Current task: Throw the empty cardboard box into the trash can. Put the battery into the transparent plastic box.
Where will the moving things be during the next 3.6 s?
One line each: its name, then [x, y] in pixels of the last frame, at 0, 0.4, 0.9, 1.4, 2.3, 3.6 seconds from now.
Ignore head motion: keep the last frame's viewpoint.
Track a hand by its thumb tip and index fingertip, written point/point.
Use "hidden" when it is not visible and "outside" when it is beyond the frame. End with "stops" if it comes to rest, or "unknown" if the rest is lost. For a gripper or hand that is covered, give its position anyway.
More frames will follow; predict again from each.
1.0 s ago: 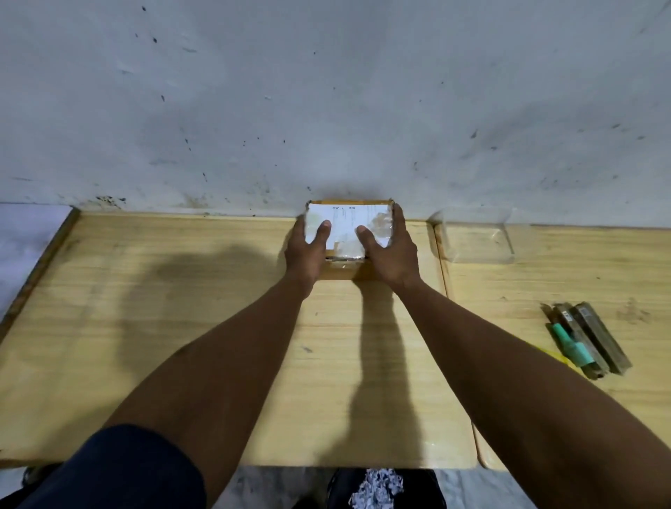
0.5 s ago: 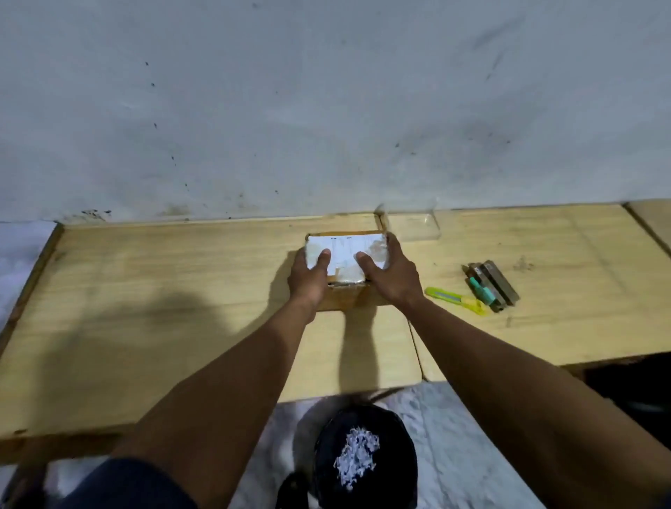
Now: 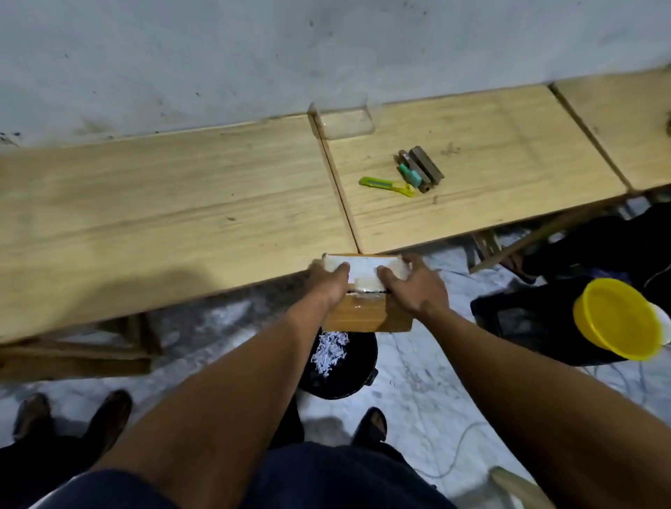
cardboard box with white label: [366, 291] [353, 332] [339, 316] [339, 316] hidden hidden
bunch of gray and green batteries: [418, 169] [418, 169] [418, 169] [418, 169] [411, 158] [336, 116]
left hand: [346, 261]/[322, 265] [338, 322]/[329, 320] [347, 310]/[344, 317] [323, 160]/[314, 156] [303, 169]/[283, 151] [312, 101]/[316, 96]
right hand: [380, 264]/[404, 259] [361, 323]/[380, 311] [382, 285]/[380, 279] [409, 153]/[423, 145] [397, 158]/[410, 139] [327, 110]/[321, 91]

